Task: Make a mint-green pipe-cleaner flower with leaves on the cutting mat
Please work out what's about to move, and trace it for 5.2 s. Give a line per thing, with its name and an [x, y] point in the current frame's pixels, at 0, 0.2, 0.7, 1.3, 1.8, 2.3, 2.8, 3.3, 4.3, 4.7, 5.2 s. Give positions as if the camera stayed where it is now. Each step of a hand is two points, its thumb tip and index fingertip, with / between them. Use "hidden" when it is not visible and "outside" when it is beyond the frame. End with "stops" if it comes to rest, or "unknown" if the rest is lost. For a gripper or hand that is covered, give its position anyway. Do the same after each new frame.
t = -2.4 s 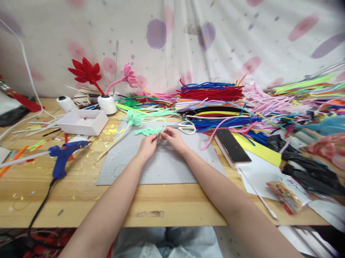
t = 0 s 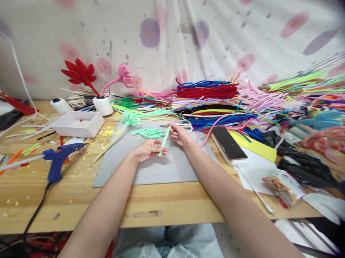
mint-green pipe-cleaner piece: [165, 140] [165, 140] [166, 141] [142, 132] [146, 128] [150, 129] [147, 129] [141, 127] [141, 130] [145, 130] [150, 131]
left hand: [165, 150]/[162, 144] [165, 151]/[162, 145] [165, 151]/[163, 146] [149, 128]/[151, 128] [157, 135]/[152, 130] [156, 134]/[154, 132] [155, 134]/[151, 134] [147, 129]/[146, 129] [147, 131]/[142, 129] [153, 134]/[148, 130] [158, 137]/[154, 133]
right hand: [170, 123]/[167, 126] [170, 123]/[167, 126] [171, 123]/[168, 125] [160, 132]/[156, 131] [155, 138]/[157, 141] [155, 137]/[158, 139] [155, 141]/[155, 141] [154, 140]/[153, 138] [160, 134]/[158, 132] [156, 141]/[154, 138] [159, 135]/[155, 131]

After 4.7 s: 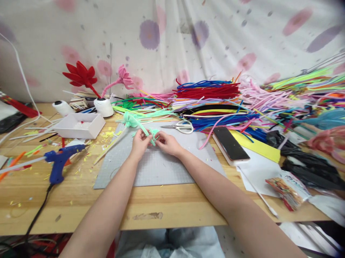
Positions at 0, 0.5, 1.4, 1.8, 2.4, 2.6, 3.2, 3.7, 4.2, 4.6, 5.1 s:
mint-green pipe-cleaner piece: [145, 131] [151, 132] [144, 133] [153, 133] [152, 131] [149, 130] [147, 130] [138, 131] [140, 130] [139, 131] [137, 132]
left hand: [153, 135]/[148, 131] [159, 138]/[155, 134] [153, 134]/[149, 134] [156, 133]/[156, 135] [155, 132]/[155, 130] [153, 131]/[153, 131] [153, 131]/[152, 133] [140, 127]/[138, 131] [144, 128]/[145, 131] [144, 129]/[142, 133] [140, 129]/[138, 134]
right hand: [157, 142]/[154, 140] [159, 136]/[155, 132] [156, 141]/[152, 140] [162, 134]/[161, 130] [158, 135]/[159, 131] [158, 134]/[160, 131] [157, 137]/[156, 134] [153, 142]/[151, 140] [153, 142]/[156, 144] [153, 143]/[156, 146] [151, 145]/[154, 148]

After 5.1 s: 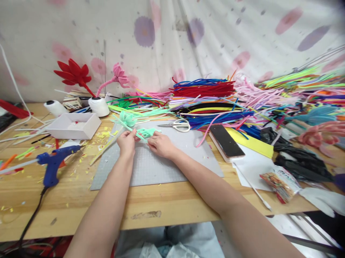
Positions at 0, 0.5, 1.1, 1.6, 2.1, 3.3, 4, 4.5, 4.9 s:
mint-green pipe-cleaner piece: [134, 132] [138, 129] [136, 130] [133, 130] [135, 131] [149, 139] stops
left hand: [137, 129]/[134, 133] [143, 128]/[141, 130] [141, 126]/[144, 129] [136, 125]/[138, 131] [138, 126]/[140, 129] [153, 133]/[151, 136] [155, 134]/[154, 138] [153, 132]/[153, 136] [151, 132]/[152, 134]
right hand: [148, 144]/[151, 147] [149, 142]/[151, 143] [150, 139]/[152, 142] [145, 144]/[149, 146] [146, 145]/[151, 147] [153, 136]/[154, 133] [156, 132]/[156, 130] [159, 126]/[159, 124] [158, 127]/[156, 125]

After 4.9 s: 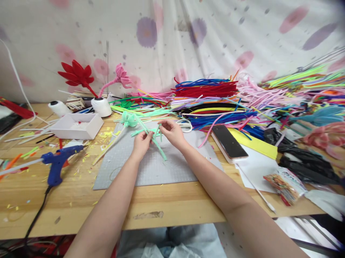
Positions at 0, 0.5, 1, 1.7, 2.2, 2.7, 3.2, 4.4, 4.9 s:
mint-green pipe-cleaner piece: [152, 138] [148, 135] [137, 130] [136, 130] [141, 130] [137, 131] [137, 130] [148, 136] [151, 138]
left hand: [153, 132]/[154, 134] [150, 129]/[151, 131] [140, 126]/[142, 128] [138, 125]/[139, 128] [147, 128]/[149, 131] [142, 126]/[144, 131] [144, 128]/[145, 132] [151, 133]/[148, 132] [158, 137]/[154, 137]
right hand: [160, 127]/[158, 125] [156, 136]/[150, 135] [153, 138]/[150, 131] [153, 135]/[157, 138] [153, 136]/[158, 141] [150, 140]/[157, 146] [152, 142]/[157, 146] [164, 129]/[167, 129] [160, 130]/[162, 128]

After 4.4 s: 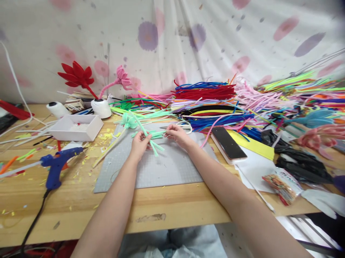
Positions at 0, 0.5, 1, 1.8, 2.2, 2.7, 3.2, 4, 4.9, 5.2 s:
mint-green pipe-cleaner piece: [149, 138] [152, 139] [151, 138] [154, 136] [154, 136] [154, 136] [153, 135] [146, 134] [144, 133] [143, 132]
left hand: [152, 135]/[149, 133] [159, 139]/[155, 139] [153, 132]/[154, 137] [156, 134]/[157, 135] [156, 133]/[157, 135] [155, 134]/[156, 136] [156, 134]/[154, 137] [149, 131]/[147, 135] [147, 128]/[145, 133] [143, 127]/[142, 132]
right hand: [165, 131]/[167, 130] [161, 132]/[163, 130] [161, 132]/[163, 126] [161, 131]/[158, 122] [163, 128]/[163, 121] [160, 131]/[159, 123] [155, 139]/[152, 131] [152, 139]/[155, 140] [158, 132]/[160, 139] [156, 133]/[161, 141]

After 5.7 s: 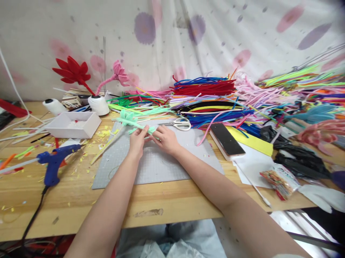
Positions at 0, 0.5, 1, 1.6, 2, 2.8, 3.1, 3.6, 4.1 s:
mint-green pipe-cleaner piece: [142, 128] [148, 130] [149, 130] [148, 131] [148, 130] [147, 128] [145, 127] [144, 117] [141, 124]
left hand: [149, 127]/[148, 129] [155, 133]/[154, 130] [155, 133]/[153, 132] [153, 132]/[151, 130] [153, 130]/[151, 130] [135, 117]/[142, 118] [136, 112]/[139, 113] [137, 99]/[138, 99] [128, 101]/[131, 100]
right hand: [151, 137]/[153, 138] [156, 139]/[155, 136] [155, 135]/[155, 138] [155, 135]/[156, 139] [151, 137]/[152, 138] [153, 132]/[153, 139] [148, 131]/[149, 138] [147, 120]/[148, 129] [144, 133]/[145, 142]

